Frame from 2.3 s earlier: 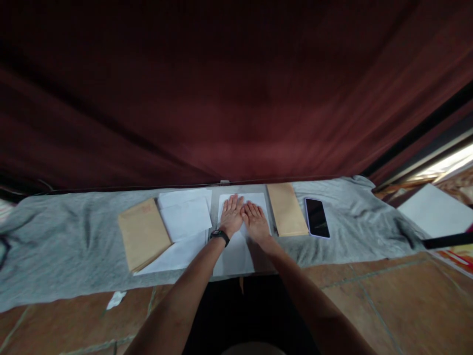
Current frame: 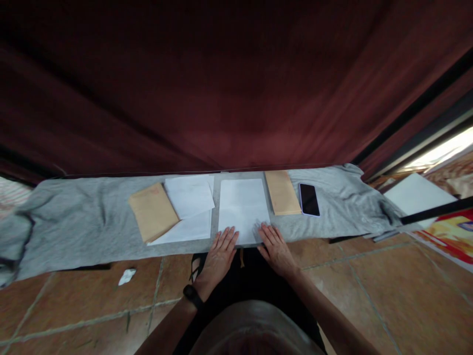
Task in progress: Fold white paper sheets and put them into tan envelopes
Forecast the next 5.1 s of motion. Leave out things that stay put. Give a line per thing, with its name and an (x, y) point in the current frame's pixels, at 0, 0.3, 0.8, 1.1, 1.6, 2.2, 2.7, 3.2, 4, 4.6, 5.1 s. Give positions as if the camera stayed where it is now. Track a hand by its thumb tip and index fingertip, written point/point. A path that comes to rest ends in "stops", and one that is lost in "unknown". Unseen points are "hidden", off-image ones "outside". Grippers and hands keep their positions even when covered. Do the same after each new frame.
left hand: (232, 249)/(238, 234) (224, 246)/(234, 236) (226, 252)/(229, 247) (222, 245)/(224, 244) (220, 242)/(221, 241) (222, 231)/(222, 236) (221, 220)/(222, 225) (222, 216)/(220, 218) (223, 206)/(221, 208) stops
right hand: (261, 247)/(258, 230) (267, 242)/(260, 230) (270, 243)/(265, 242) (270, 241)/(266, 241) (270, 234)/(269, 239) (271, 222)/(269, 226) (268, 214)/(269, 218) (265, 210)/(269, 212) (264, 208)/(269, 203) (260, 217)/(262, 208) (245, 217)/(247, 205)

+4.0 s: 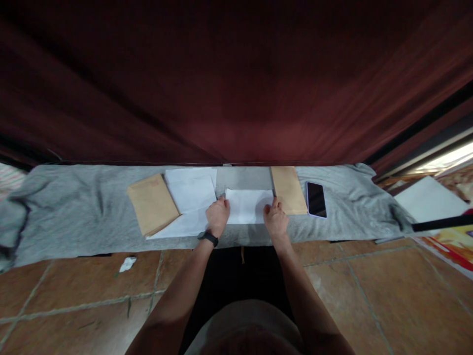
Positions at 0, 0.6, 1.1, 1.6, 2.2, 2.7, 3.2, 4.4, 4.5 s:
left hand: (226, 202)/(223, 203) (227, 202)/(224, 202) (227, 202)/(224, 201) (253, 207)/(251, 198) (244, 205)/(242, 193) (235, 208)/(228, 196) (229, 216)/(224, 205) (245, 222)/(246, 209) (249, 217)/(248, 204)
right hand: (269, 207)/(275, 201) (265, 215)/(267, 206) (249, 214)/(251, 202) (253, 214)/(251, 203) (248, 202)/(250, 192) (254, 206)/(262, 194) (256, 212)/(263, 199) (249, 217)/(247, 205) (250, 215)/(247, 203)

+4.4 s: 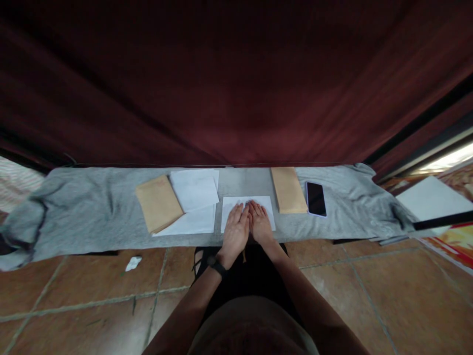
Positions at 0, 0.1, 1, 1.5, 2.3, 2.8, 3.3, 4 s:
left hand: (246, 220)/(246, 207) (249, 215)/(248, 203) (235, 217)/(228, 204) (249, 228)/(250, 214) (240, 234)/(231, 216) (239, 235)/(231, 216) (250, 218)/(249, 205) (240, 213)/(236, 200)
right hand: (249, 215)/(248, 205) (250, 213)/(247, 203) (258, 219)/(265, 205) (251, 227)/(251, 214) (265, 232)/(270, 217) (253, 230)/(253, 216) (257, 220)/(256, 210) (250, 210)/(256, 198)

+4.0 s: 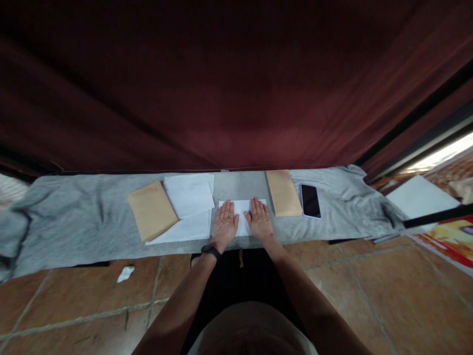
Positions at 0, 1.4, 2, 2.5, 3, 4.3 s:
left hand: (237, 217)/(232, 204) (233, 211)/(237, 200) (234, 211)/(232, 207) (224, 217)/(223, 221) (230, 228)/(229, 226) (251, 212)/(246, 200)
right hand: (246, 213)/(252, 201) (262, 245)/(261, 229) (264, 243)/(262, 229) (272, 229)/(271, 215) (257, 246)/(251, 229) (256, 243)/(248, 231)

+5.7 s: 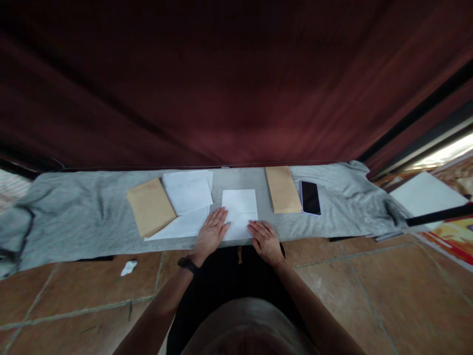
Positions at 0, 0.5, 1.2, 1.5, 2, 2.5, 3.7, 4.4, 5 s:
left hand: (228, 226)/(229, 213) (225, 238)/(232, 233) (223, 225)/(221, 233) (223, 231)/(221, 239) (224, 217)/(224, 223) (224, 213)/(223, 219) (224, 213)/(222, 218) (224, 213)/(222, 216) (241, 216)/(240, 207)
right hand: (254, 239)/(246, 228) (254, 242)/(246, 236) (257, 225)/(255, 228) (259, 230)/(257, 232) (257, 218)/(259, 222) (257, 215)/(260, 219) (256, 209)/(260, 211) (243, 221)/(243, 209) (244, 222)/(243, 208)

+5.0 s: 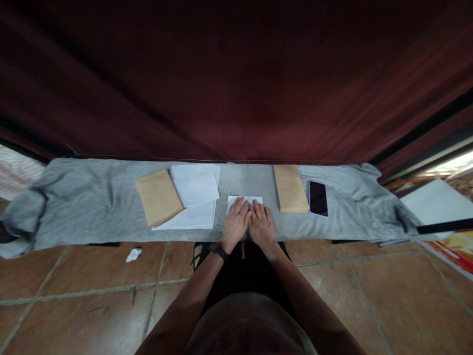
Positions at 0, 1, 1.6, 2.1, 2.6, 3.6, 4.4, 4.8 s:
left hand: (247, 213)/(246, 203) (239, 217)/(240, 203) (240, 215)/(235, 201) (252, 218)/(249, 205) (247, 212)/(242, 199) (239, 217)/(235, 203) (232, 221)/(241, 215) (233, 215)/(229, 199)
right hand: (249, 218)/(249, 205) (240, 215)/(241, 203) (251, 212)/(255, 200) (257, 213)/(259, 200) (257, 213)/(259, 200) (252, 220)/(256, 205) (252, 222)/(255, 208) (257, 216)/(251, 206)

